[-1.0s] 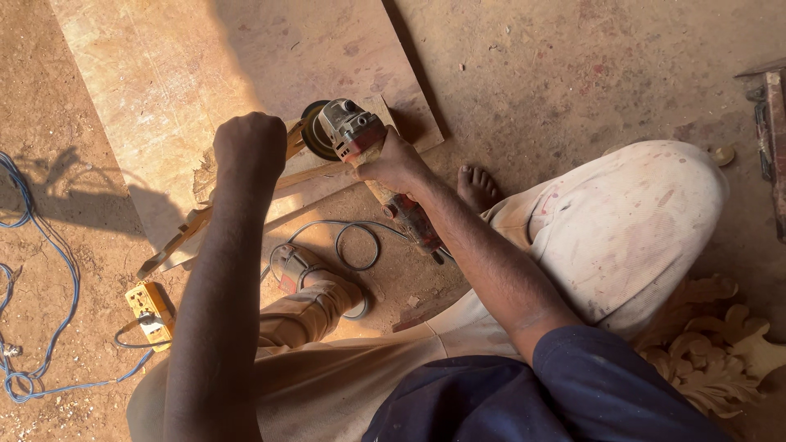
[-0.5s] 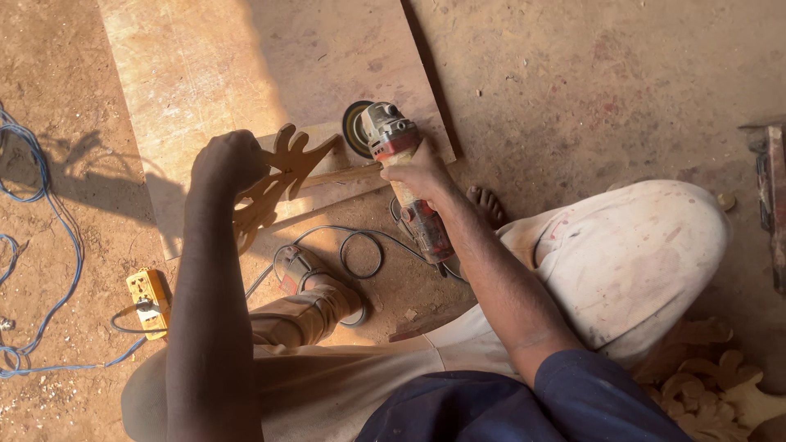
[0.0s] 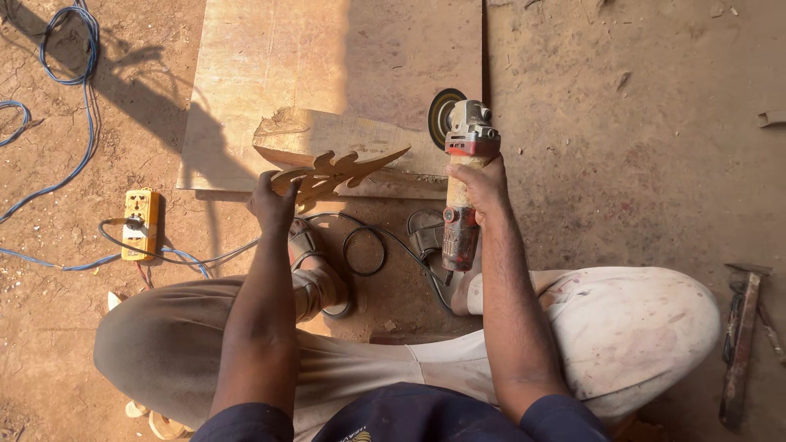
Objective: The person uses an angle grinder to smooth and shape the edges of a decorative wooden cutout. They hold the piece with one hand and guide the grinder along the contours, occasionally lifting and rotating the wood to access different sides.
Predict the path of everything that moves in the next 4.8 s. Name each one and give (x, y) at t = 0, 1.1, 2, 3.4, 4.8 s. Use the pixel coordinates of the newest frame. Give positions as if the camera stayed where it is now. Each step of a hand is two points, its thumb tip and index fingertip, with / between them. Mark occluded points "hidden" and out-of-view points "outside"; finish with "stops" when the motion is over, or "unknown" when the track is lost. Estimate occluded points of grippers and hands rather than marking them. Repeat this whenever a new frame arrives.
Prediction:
red and grey angle grinder: (464, 176) (439, 188) (441, 192) (437, 205) (438, 208)
decorative wooden cutout: (317, 180) (293, 132) (308, 134) (292, 147) (301, 190)
left hand: (299, 183)/(276, 177) (330, 118)/(332, 119) (359, 135)/(353, 136) (328, 140)/(320, 138) (300, 200)/(296, 194)
right hand: (449, 168)/(459, 150) (420, 191)/(456, 159) (424, 191)/(456, 163) (426, 192)/(428, 181) (423, 203)/(448, 183)

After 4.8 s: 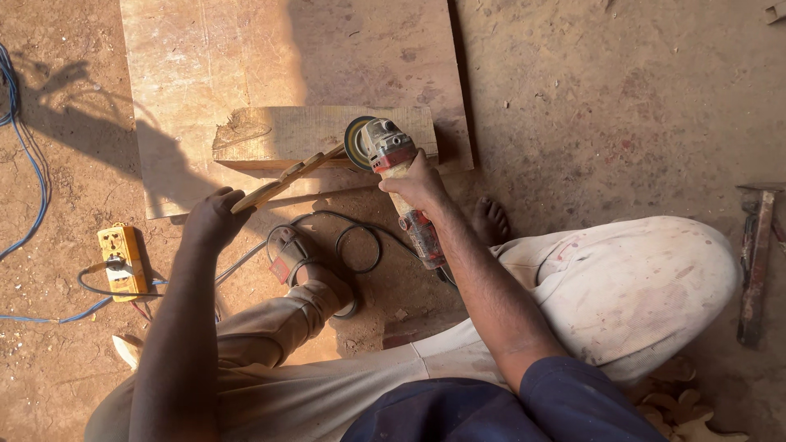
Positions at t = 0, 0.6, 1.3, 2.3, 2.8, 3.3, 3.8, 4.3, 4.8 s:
red and grey angle grinder: (402, 188) (381, 186) (383, 181) (413, 161) (428, 148) (460, 137) (477, 140) (476, 139) (470, 140)
decorative wooden cutout: (252, 199) (248, 210) (250, 207) (264, 201) (270, 188) (235, 132) (275, 125) (287, 118) (249, 123)
left hand: (252, 210)/(247, 204) (258, 214)/(250, 214) (260, 212)/(252, 212) (253, 217)/(247, 217) (255, 203)/(249, 198) (193, 179)/(228, 163) (235, 166)/(276, 135) (244, 163)/(291, 136) (203, 167)/(251, 125)
right hand: (384, 187)/(407, 157) (364, 192)/(389, 148) (369, 188)/(397, 145) (399, 169)/(427, 134) (408, 146)/(423, 127) (447, 121)/(456, 98) (466, 121)/(475, 96) (463, 122)/(473, 99) (459, 122)/(472, 97)

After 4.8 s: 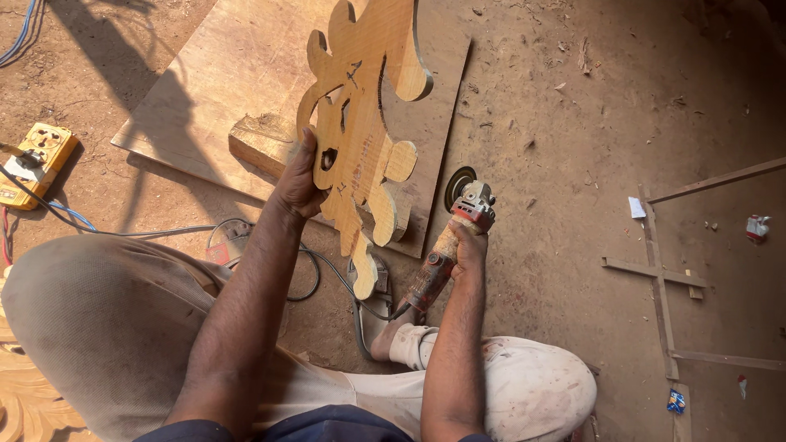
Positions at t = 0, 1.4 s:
decorative wooden cutout: (357, 129) (315, 49)
left hand: (307, 130)/(351, 131) (286, 106)/(299, 112)

